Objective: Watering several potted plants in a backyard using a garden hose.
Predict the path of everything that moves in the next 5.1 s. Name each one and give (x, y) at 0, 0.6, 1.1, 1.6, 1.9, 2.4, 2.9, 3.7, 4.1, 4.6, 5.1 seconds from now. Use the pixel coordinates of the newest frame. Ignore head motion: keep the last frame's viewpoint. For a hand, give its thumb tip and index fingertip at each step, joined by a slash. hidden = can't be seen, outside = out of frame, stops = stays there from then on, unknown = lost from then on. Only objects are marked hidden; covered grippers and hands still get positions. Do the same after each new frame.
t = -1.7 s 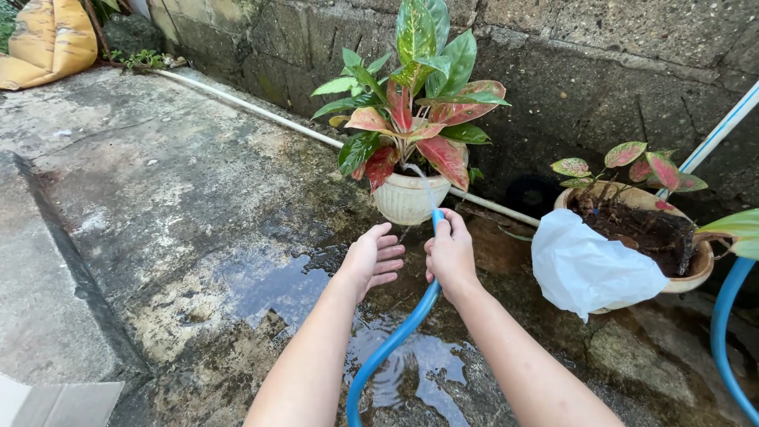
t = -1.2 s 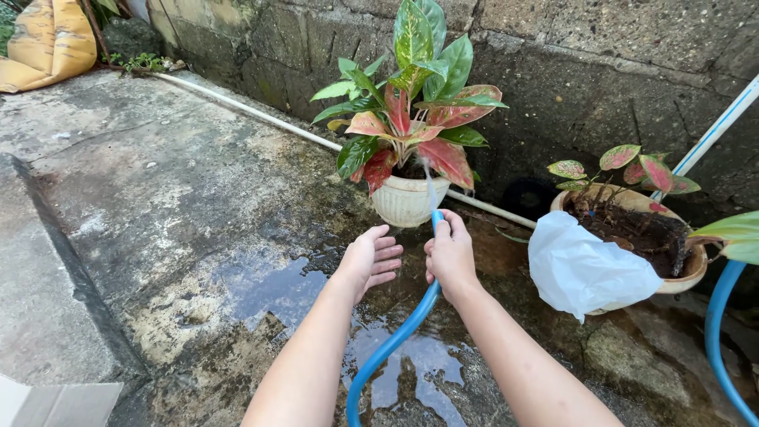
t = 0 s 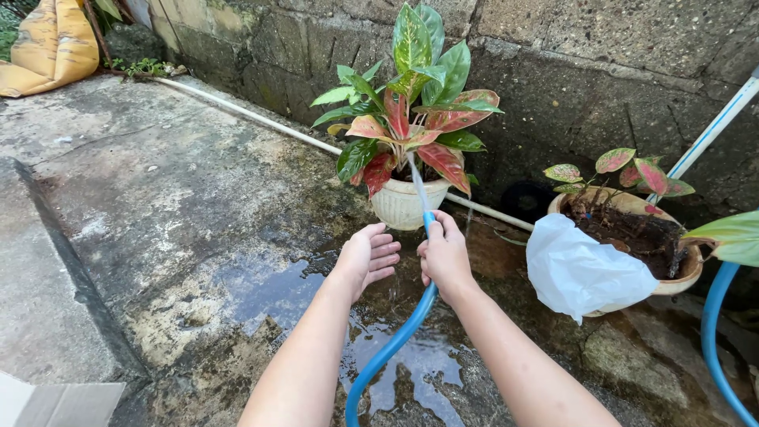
left hand: (380, 224)/(391, 237) (375, 224)/(389, 236) (371, 225)/(384, 236) (368, 228)/(381, 233) (370, 239)/(381, 240) stops
right hand: (433, 222)/(428, 214) (446, 222)/(442, 214) (433, 225)/(426, 219) (442, 226)/(436, 217) (441, 225)/(435, 217) (442, 222)/(436, 216) (440, 223)/(433, 215) (445, 221)/(441, 212) (438, 222)/(431, 214) (449, 223)/(444, 215) (427, 224)/(419, 219)

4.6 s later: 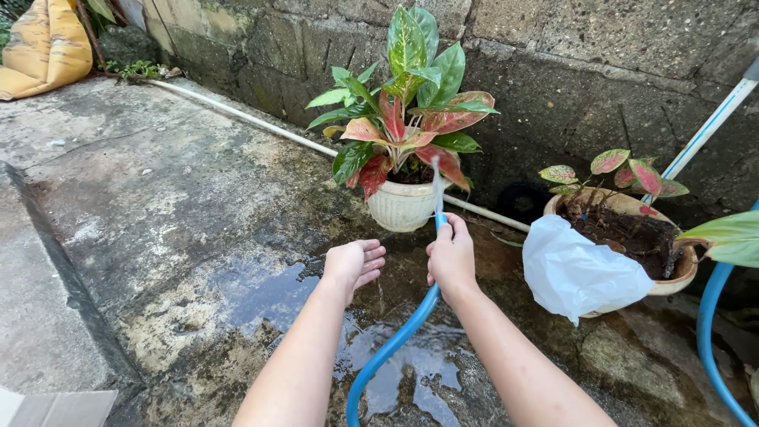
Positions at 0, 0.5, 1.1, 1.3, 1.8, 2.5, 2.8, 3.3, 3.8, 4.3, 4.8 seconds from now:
blue garden hose: (419, 318) (416, 320) (417, 317) (417, 320) (414, 320) (417, 319) (418, 315) (417, 315) (417, 303) (433, 287) (444, 283)
left hand: (367, 243)/(378, 243) (367, 243)/(377, 244) (365, 244)/(377, 242) (365, 244)/(376, 244) (363, 246)/(374, 245) (368, 243)/(377, 245) (365, 243)/(377, 243) (367, 240)/(378, 240) (372, 223)/(384, 225) (382, 195)/(393, 198) (401, 177)/(411, 184)
right hand: (445, 223)/(439, 216) (423, 225)/(415, 220) (442, 223)/(439, 216) (430, 227)/(424, 220) (435, 226)/(430, 217) (427, 224)/(421, 216) (440, 222)/(435, 213) (428, 222)/(422, 214) (433, 207)/(426, 197) (435, 188)/(426, 183) (432, 182)/(421, 177)

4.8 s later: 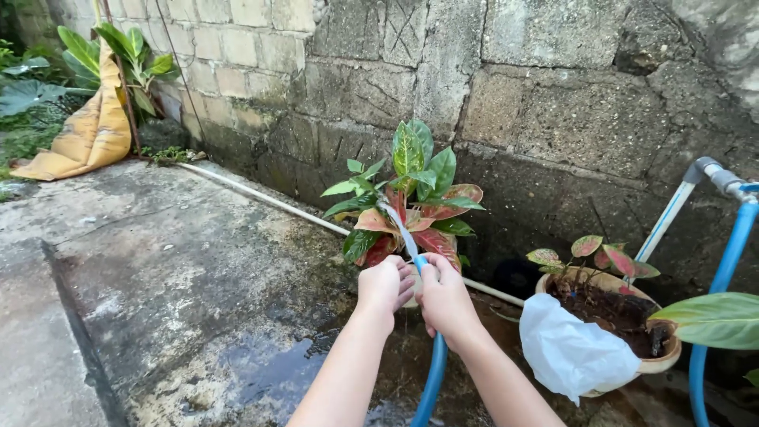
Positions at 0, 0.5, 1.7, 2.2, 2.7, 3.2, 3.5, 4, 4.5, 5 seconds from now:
blue garden hose: (438, 362) (448, 364) (463, 370) (451, 373) (455, 375) (477, 375) (463, 374) (437, 371) stops
left hand: (398, 259)/(407, 265) (395, 263)/(406, 268) (454, 269)/(472, 280) (454, 273)/(459, 296) (454, 275)/(464, 282) (458, 280)/(483, 291) (430, 279)/(448, 281) (399, 279)/(416, 275) (384, 273)/(401, 267) (397, 275)/(408, 276)
right hand: (425, 267)/(416, 260) (440, 269)/(433, 262) (474, 278)/(458, 271) (459, 278)/(447, 270) (465, 279)/(454, 272) (491, 285)/(478, 275) (476, 282)/(464, 273) (446, 278)/(434, 271) (463, 278)/(454, 269) (447, 277)/(438, 269)

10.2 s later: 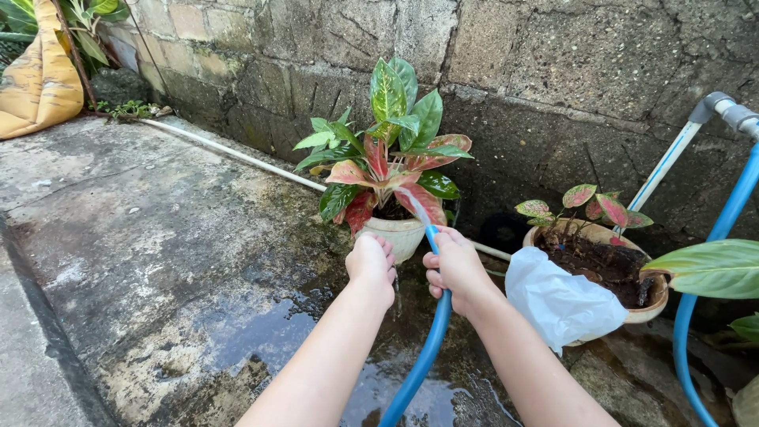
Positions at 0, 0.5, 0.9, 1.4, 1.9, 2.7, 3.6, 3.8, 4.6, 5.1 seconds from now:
blue garden hose: (438, 329) (437, 329) (437, 329) (436, 329) (438, 327) (430, 329) (416, 319) (435, 321) (459, 316) (536, 390)
left hand: (374, 233)/(385, 236) (374, 233)/(385, 236) (373, 234)/(385, 237) (373, 234)/(386, 237) (373, 234)/(385, 238) (373, 239)/(384, 241) (399, 269)/(406, 270) (417, 275)/(423, 280) (436, 271)/(444, 274) (527, 309)/(541, 317)
right hand: (438, 233)/(427, 226) (439, 236)/(428, 232) (438, 236)/(428, 230) (431, 231)/(419, 223) (447, 232)/(438, 225) (442, 233)/(434, 227) (445, 252)/(441, 249) (466, 251)/(464, 244) (488, 247)/(485, 235) (579, 306)/(576, 289)

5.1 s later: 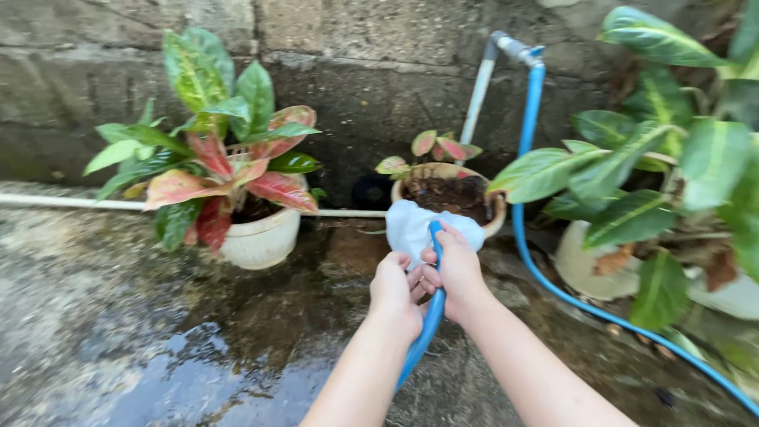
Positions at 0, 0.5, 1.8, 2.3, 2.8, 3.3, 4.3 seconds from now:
blue garden hose: (432, 318) (476, 324) (485, 341) (472, 331) (468, 340) (461, 347) (459, 337)
left hand: (404, 253)/(416, 255) (440, 245)/(461, 253) (430, 251)/(433, 249) (433, 261)/(436, 262) (438, 262)/(443, 277) (421, 279)/(427, 291) (428, 252)/(438, 262)
right hand: (441, 234)/(435, 220) (480, 241)/(474, 244) (498, 244)/(492, 249) (486, 242)/(475, 242) (484, 250)/(474, 249) (476, 252)/(464, 248) (477, 252)/(469, 253)

